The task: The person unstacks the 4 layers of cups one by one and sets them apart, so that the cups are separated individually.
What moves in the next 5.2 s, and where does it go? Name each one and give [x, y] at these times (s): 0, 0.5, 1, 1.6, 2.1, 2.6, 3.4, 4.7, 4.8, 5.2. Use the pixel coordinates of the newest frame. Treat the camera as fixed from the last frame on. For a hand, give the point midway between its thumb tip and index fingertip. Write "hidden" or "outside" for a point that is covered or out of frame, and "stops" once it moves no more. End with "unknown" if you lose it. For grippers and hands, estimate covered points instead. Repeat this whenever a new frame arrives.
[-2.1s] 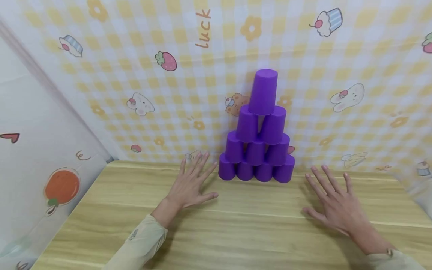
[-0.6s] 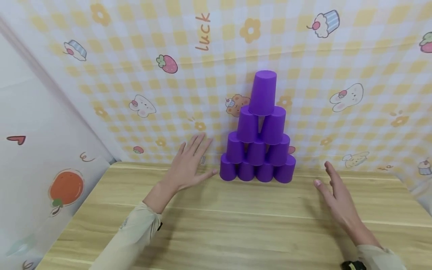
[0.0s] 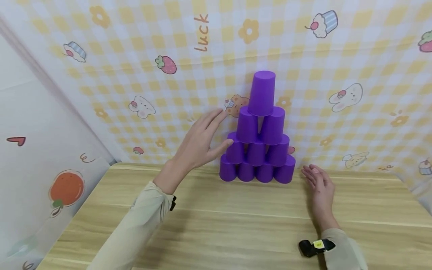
purple plastic cup: [262, 93] [262, 93] [262, 93] [264, 89] [239, 95] [196, 121] [193, 156] [201, 164] stops
left hand: [227, 126] [240, 86] [257, 79] [264, 77] [235, 83] [187, 113] [186, 152] [191, 161] [190, 161] [183, 153]
right hand: [311, 168] [293, 168] [284, 169] unknown

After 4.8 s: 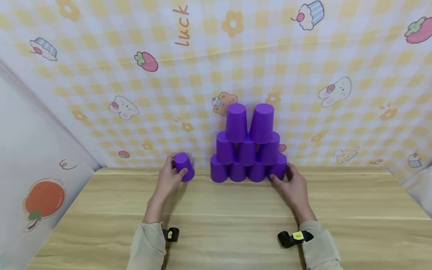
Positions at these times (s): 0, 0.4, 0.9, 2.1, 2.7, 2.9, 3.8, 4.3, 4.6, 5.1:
purple plastic cup: [236, 123] [236, 123] [236, 123] [224, 117] [188, 119] [176, 120] [156, 157] [159, 164] [162, 166] [165, 167]
left hand: [179, 163] [171, 156] [185, 142] [223, 109] [183, 113] [171, 115] [147, 154] [149, 162] [152, 163] [157, 164]

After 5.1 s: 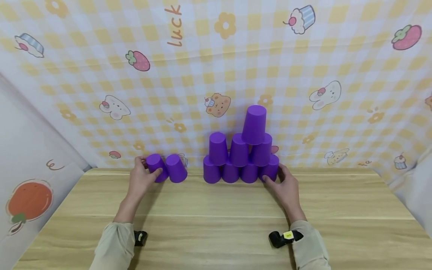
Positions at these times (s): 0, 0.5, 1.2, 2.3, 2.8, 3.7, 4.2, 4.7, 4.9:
purple plastic cup: [254, 124] [254, 124] [254, 124] [254, 122] [214, 115] [131, 144] [127, 160] [135, 165] [139, 167]
left hand: [149, 165] [146, 159] [206, 113] [257, 109] [214, 101] [124, 134] [121, 150] [128, 159] [131, 160]

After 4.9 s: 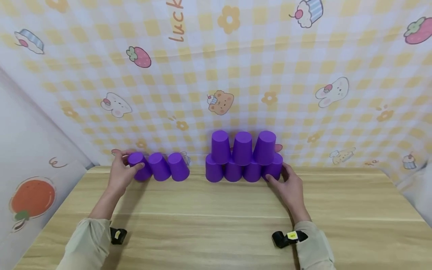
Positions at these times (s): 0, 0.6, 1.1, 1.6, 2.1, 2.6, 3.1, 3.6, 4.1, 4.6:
purple plastic cup: [221, 147] [221, 147] [221, 147] [221, 147] [221, 147] [220, 147] [218, 146] [199, 142] [141, 151] [110, 161]
left hand: [132, 158] [135, 159] [137, 159] [139, 145] [206, 136] [217, 142] [215, 141] [191, 139] [134, 148] [99, 159]

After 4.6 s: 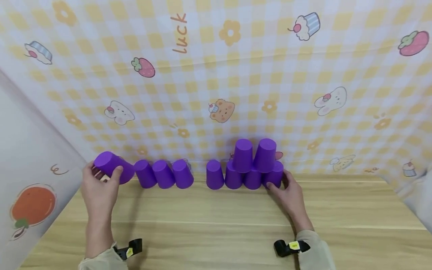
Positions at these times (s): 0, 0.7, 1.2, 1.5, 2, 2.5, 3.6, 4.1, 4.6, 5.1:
purple plastic cup: [114, 167] [117, 182] [124, 179] [126, 175] [127, 172] [130, 170] stops
purple plastic cup: [243, 155] [243, 155] [243, 155] [243, 155] [243, 155] [243, 155] [243, 155] [243, 155] [244, 155] [233, 150]
left hand: [103, 165] [107, 179] [115, 177] [116, 177] [114, 178] [106, 172] [223, 148] [238, 147] [241, 150] [231, 144]

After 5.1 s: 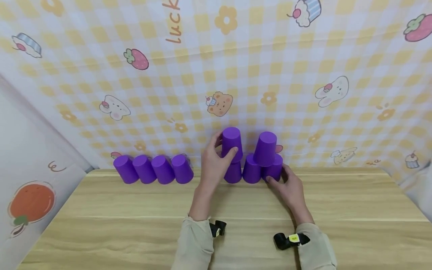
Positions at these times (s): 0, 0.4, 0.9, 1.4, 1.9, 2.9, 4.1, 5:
purple plastic cup: [232, 145] [226, 143] [196, 153] [167, 168] [146, 179] [126, 183] [129, 183] [131, 184]
left hand: [229, 139] [220, 138] [190, 149] [160, 165] [137, 176] [116, 181] [119, 180] [108, 168]

